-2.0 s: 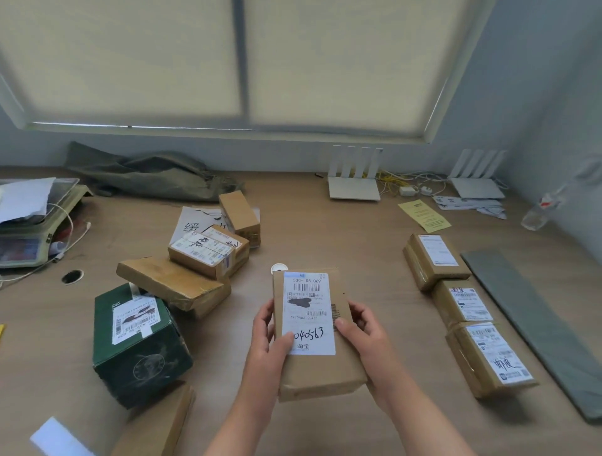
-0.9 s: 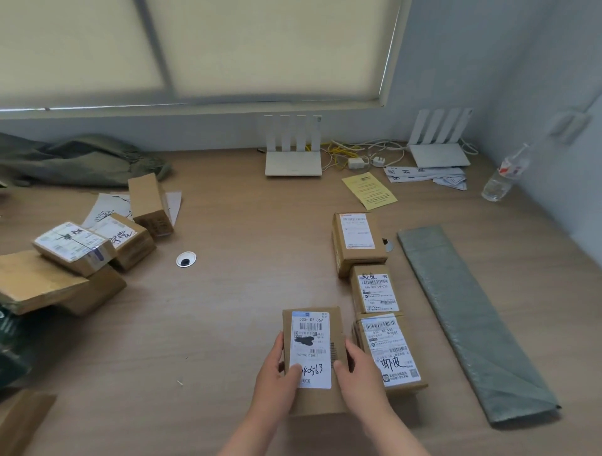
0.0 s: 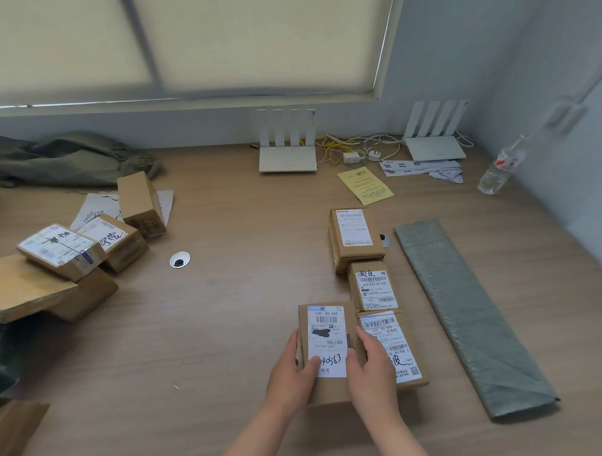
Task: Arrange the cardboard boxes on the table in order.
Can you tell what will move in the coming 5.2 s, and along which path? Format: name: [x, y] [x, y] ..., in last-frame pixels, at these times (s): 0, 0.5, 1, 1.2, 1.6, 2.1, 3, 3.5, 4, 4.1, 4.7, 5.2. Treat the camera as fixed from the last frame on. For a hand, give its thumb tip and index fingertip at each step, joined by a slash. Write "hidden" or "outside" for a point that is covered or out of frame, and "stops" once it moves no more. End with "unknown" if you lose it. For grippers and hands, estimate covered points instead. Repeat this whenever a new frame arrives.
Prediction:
long narrow brown cardboard box: [19, 428] [19, 428] [19, 428] [19, 428] [19, 428] [19, 428] [42, 454] [25, 425] [9, 425] outside [49, 425] [189, 344]
left hand: [316, 356]/[305, 325] [231, 370]/[230, 338] [117, 395]/[116, 361] [93, 405]/[85, 374] outside outside outside outside outside outside outside [86, 321]/[71, 321]
right hand: [351, 351]/[356, 327] [274, 359]/[273, 332] [143, 408]/[138, 378] [110, 409]/[103, 381] [6, 450]/outside outside outside outside outside outside [57, 382]/[89, 369] [206, 378]/[236, 336]

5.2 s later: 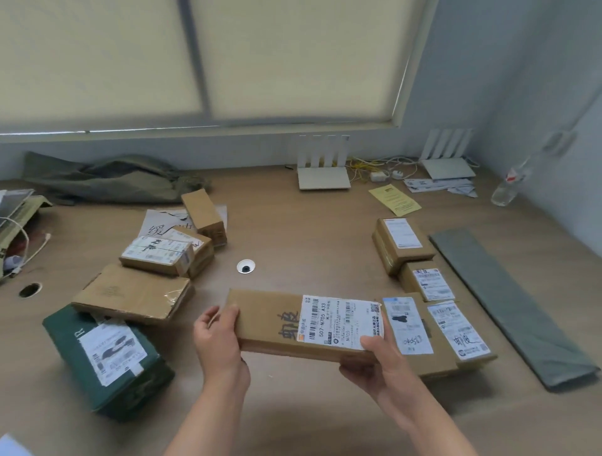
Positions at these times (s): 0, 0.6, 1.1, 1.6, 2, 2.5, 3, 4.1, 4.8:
long narrow brown cardboard box: [306, 325] [354, 260] [369, 239] [370, 258] [378, 260] stops
left hand: [235, 303]/[218, 305] [363, 266]/[335, 249] [368, 251]/[372, 236] [376, 280]/[372, 258] [388, 279]/[381, 257] [375, 272]/[369, 254] [304, 300]/[304, 282] [90, 368]/[88, 344] [69, 405]/[65, 370]
right hand: [355, 340]/[360, 311] [380, 285]/[379, 284] [387, 250]/[382, 240] [392, 272]/[381, 269] [401, 271]/[397, 266] [391, 264]/[387, 253] [331, 290]/[326, 275] [146, 350]/[138, 340] [100, 376]/[119, 361]

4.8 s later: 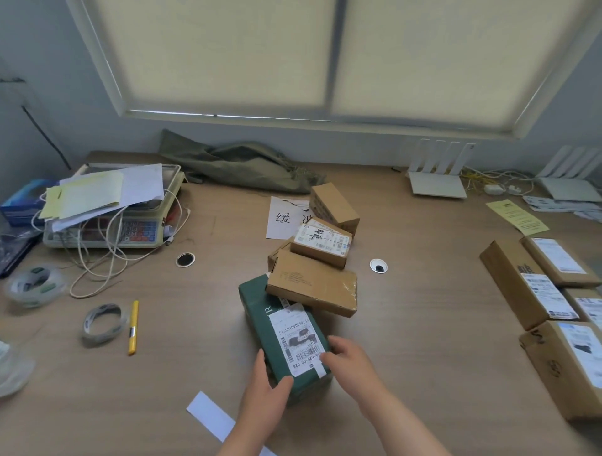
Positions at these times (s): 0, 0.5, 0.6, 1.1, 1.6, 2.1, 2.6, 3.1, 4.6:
dark green box with white label: [285, 336] [252, 362] [248, 358] [266, 295] [303, 283] [313, 284] [330, 312] [335, 336] [505, 312]
left hand: [292, 379]/[276, 344] [243, 382]/[222, 361] [239, 385]/[215, 361] [252, 363]/[227, 307] [308, 321]/[275, 304] [274, 323]/[294, 288] [267, 292]/[268, 279] [306, 303]/[282, 268] [514, 295]/[470, 284]
right hand: [320, 357]/[316, 343] [275, 380]/[276, 358] [267, 378]/[273, 355] [298, 325]/[299, 313] [356, 304]/[333, 288] [364, 311]/[347, 294] [360, 329]/[347, 297] [382, 324]/[357, 284] [549, 304]/[543, 276]

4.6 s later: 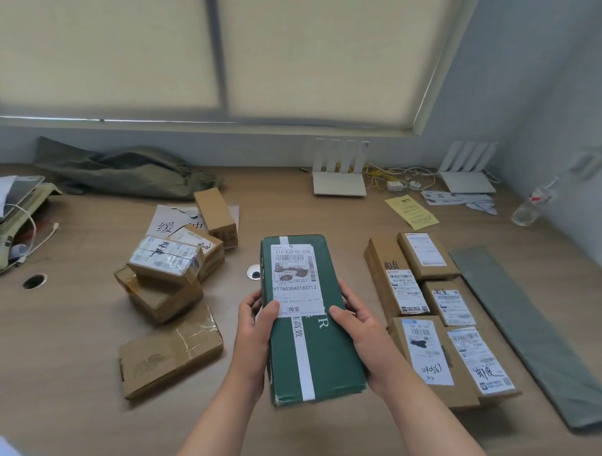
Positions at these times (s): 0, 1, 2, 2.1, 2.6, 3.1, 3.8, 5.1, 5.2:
dark green box with white label: [309, 318] [353, 273] [365, 279] stops
flat brown cardboard box: [171, 353] [171, 353] [171, 353] [171, 353] [171, 353] [171, 353] [160, 349] [151, 333] [154, 339]
left hand: [281, 304]/[271, 292] [341, 265]/[344, 260] [347, 265]/[331, 261] [347, 276]/[335, 265] [265, 320]/[261, 296] [162, 352]/[159, 331] [118, 367]/[111, 354] [54, 335]/[65, 322] [57, 339]/[73, 330]
right hand: [327, 309]/[328, 279] [369, 264]/[367, 248] [385, 267]/[387, 256] [383, 271]/[383, 259] [313, 309]/[313, 294] [228, 341]/[226, 327] [190, 351]/[206, 330] [227, 317]/[212, 324] [220, 323]/[210, 327]

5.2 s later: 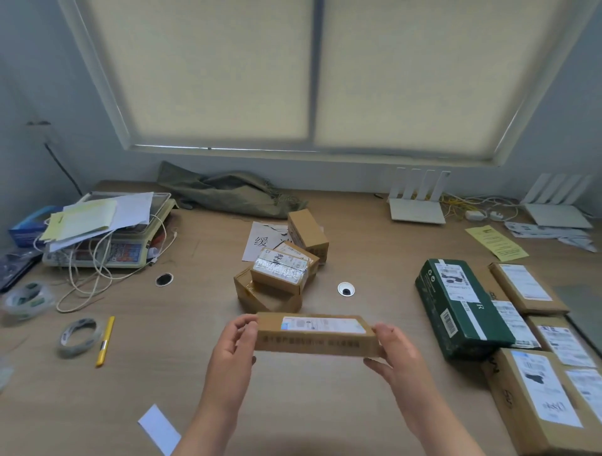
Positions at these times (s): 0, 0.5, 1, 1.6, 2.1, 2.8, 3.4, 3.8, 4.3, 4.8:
flat brown cardboard box: [316, 335] [320, 335] [343, 345] [424, 390] [474, 418] [481, 411] [480, 403] stops
left hand: [253, 323]/[264, 318] [266, 343]/[253, 314] [331, 343]/[315, 303] [414, 407]/[397, 360] [473, 443]/[455, 400] [483, 446]/[486, 407] [448, 414]/[439, 384] [356, 376]/[352, 350] [263, 327]/[262, 308] [254, 278]/[250, 260]
right hand: [374, 327]/[362, 330] [369, 353]/[380, 317] [366, 378]/[378, 387] [457, 415]/[459, 394] outside outside [499, 439]/[496, 428] [414, 379]/[407, 369] [323, 329]/[317, 320] [304, 286]/[307, 281]

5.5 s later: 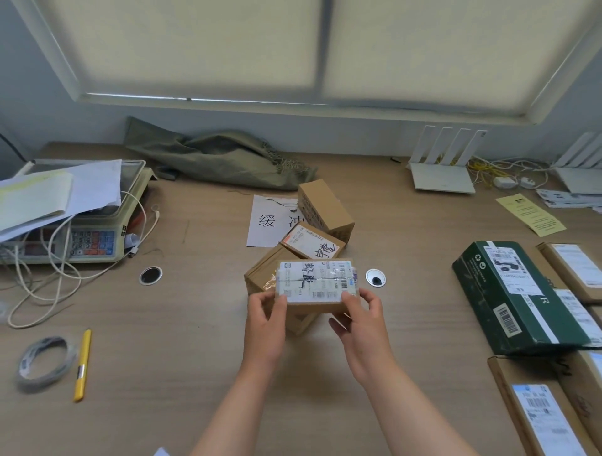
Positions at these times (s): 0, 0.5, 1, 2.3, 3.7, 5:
small cardboard box covered by a white label: [316, 285] [328, 338] [334, 357] outside [483, 316] [555, 348]
left hand: [283, 295]/[279, 293] [314, 397]/[293, 336] [334, 390]/[304, 347] outside [473, 327]/[459, 311] [448, 380]/[441, 350]
right hand: [343, 294]/[350, 288] [363, 326]/[364, 307] [353, 356]/[346, 325] outside [516, 363]/[502, 357] [510, 396]/[501, 373]

